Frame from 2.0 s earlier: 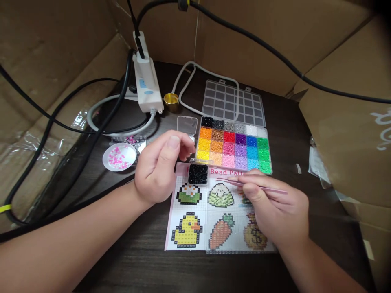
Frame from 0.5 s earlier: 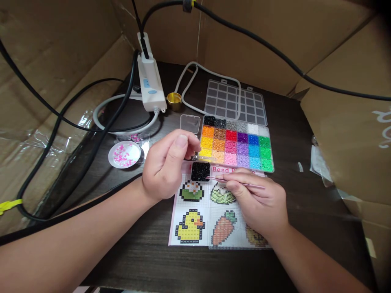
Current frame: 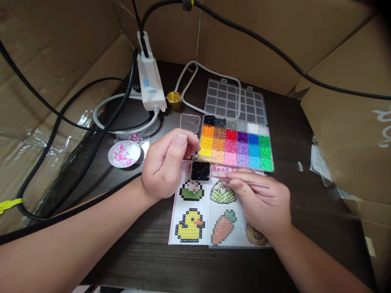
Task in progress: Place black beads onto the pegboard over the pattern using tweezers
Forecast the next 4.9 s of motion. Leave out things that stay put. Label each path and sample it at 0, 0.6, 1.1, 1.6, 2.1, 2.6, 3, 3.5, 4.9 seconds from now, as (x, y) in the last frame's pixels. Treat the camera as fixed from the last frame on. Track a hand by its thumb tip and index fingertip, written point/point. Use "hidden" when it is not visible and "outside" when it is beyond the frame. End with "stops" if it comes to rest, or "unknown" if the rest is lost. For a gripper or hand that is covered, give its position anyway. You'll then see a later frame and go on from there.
pink tweezers: (241, 181) (259, 180) (258, 181) (258, 182) (261, 179) (240, 182) (237, 180) (236, 180) (258, 181)
left hand: (185, 136)/(201, 147) (181, 134)/(199, 141) (180, 134)/(199, 142) (179, 134)/(198, 141) (181, 134)/(198, 143) (181, 135)/(199, 145) (182, 135)/(201, 145) (183, 136)/(200, 145) (179, 130)/(196, 135)
right hand: (231, 180)/(225, 178) (250, 178)/(245, 179) (249, 179)/(242, 180) (248, 180)/(242, 180) (252, 178)/(246, 175) (230, 179)/(222, 177) (228, 178)/(222, 175) (228, 179)/(221, 177) (250, 180)/(242, 179)

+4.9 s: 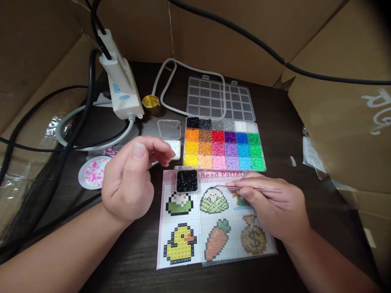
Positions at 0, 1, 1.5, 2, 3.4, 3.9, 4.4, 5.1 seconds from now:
left hand: (146, 147)/(170, 149) (173, 186)/(179, 164) (197, 210)/(197, 158) (185, 186)/(189, 157) (171, 172)/(180, 161) (169, 169)/(177, 157) (169, 169)/(179, 159) (171, 170)/(180, 159)
right hand: (240, 188)/(231, 189) (244, 183)/(237, 182) stops

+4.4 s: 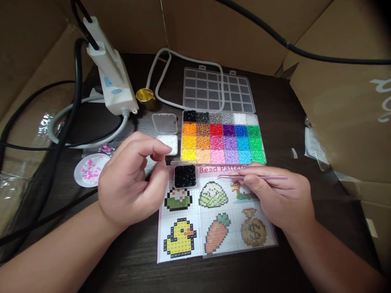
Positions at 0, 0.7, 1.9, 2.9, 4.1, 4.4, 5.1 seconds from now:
pink tweezers: (252, 177) (252, 178) (256, 174) (258, 172) (258, 173) (251, 177) (247, 177)
right hand: (245, 173)/(236, 176) (243, 175)/(235, 177) (247, 172)/(240, 172) (243, 169)/(239, 167) (249, 169)/(240, 172) (241, 174)/(230, 178) (237, 176)/(228, 179)

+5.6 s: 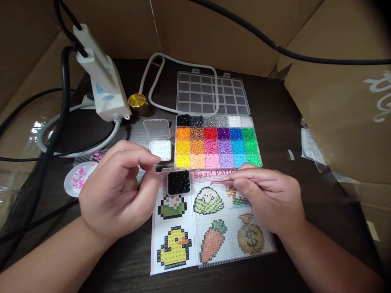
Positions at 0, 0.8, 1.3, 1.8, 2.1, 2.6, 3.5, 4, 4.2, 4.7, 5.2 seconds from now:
pink tweezers: (244, 181) (243, 179) (242, 181) (241, 182) (241, 182) (239, 182) (237, 182) (238, 180) (238, 181) (234, 190) (221, 197)
left hand: (155, 173)/(158, 165) (153, 172)/(160, 164) (154, 180)/(153, 186) (158, 178)/(158, 178) (158, 177)/(156, 178) (159, 178)/(157, 179) (160, 181)/(159, 179) (160, 177)/(161, 177) (160, 175)/(159, 175) (162, 173)/(166, 163) (161, 174)/(168, 162)
right hand: (234, 179)/(224, 181) (234, 177)/(225, 182) (235, 178)/(226, 181) (233, 179)/(224, 181) (233, 180)/(225, 181) (232, 179)/(224, 182) (230, 179)/(221, 183) (230, 178)/(222, 182) (229, 178)/(222, 182) (223, 187)/(215, 185) (210, 196)/(199, 196)

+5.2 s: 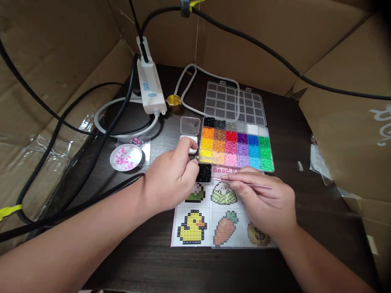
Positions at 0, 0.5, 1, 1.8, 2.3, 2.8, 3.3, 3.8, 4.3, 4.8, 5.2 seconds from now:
pink tweezers: (243, 183) (243, 184) (243, 184) (242, 184) (245, 183) (245, 183) (242, 183) (254, 179) (255, 182) (253, 183) (252, 183)
right hand: (232, 183)/(225, 180) (231, 182)/(223, 180) (232, 182)/(227, 180) (232, 182)/(225, 181) (234, 181)/(228, 180) (234, 182)/(229, 180) (231, 180)/(225, 180) (245, 178)/(242, 173) (246, 181)/(241, 179) (244, 182)/(240, 182) (242, 183)/(237, 181)

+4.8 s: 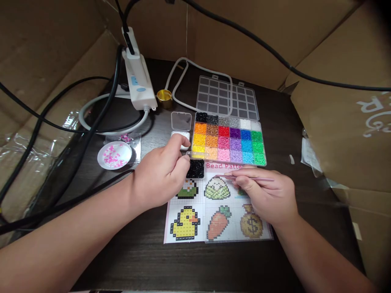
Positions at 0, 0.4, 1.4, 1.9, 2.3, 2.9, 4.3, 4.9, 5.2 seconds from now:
pink tweezers: (244, 177) (243, 178) (232, 179) (231, 180) (231, 181) (230, 179) (229, 177) (230, 177) (234, 174)
right hand: (236, 177)/(231, 177) (234, 178)/(228, 176) (222, 177)/(216, 177) (221, 178)/(215, 178) (221, 179)/(214, 177) (219, 180)/(212, 175) (220, 176)/(213, 171) (220, 177)/(214, 173) (226, 174)/(222, 169)

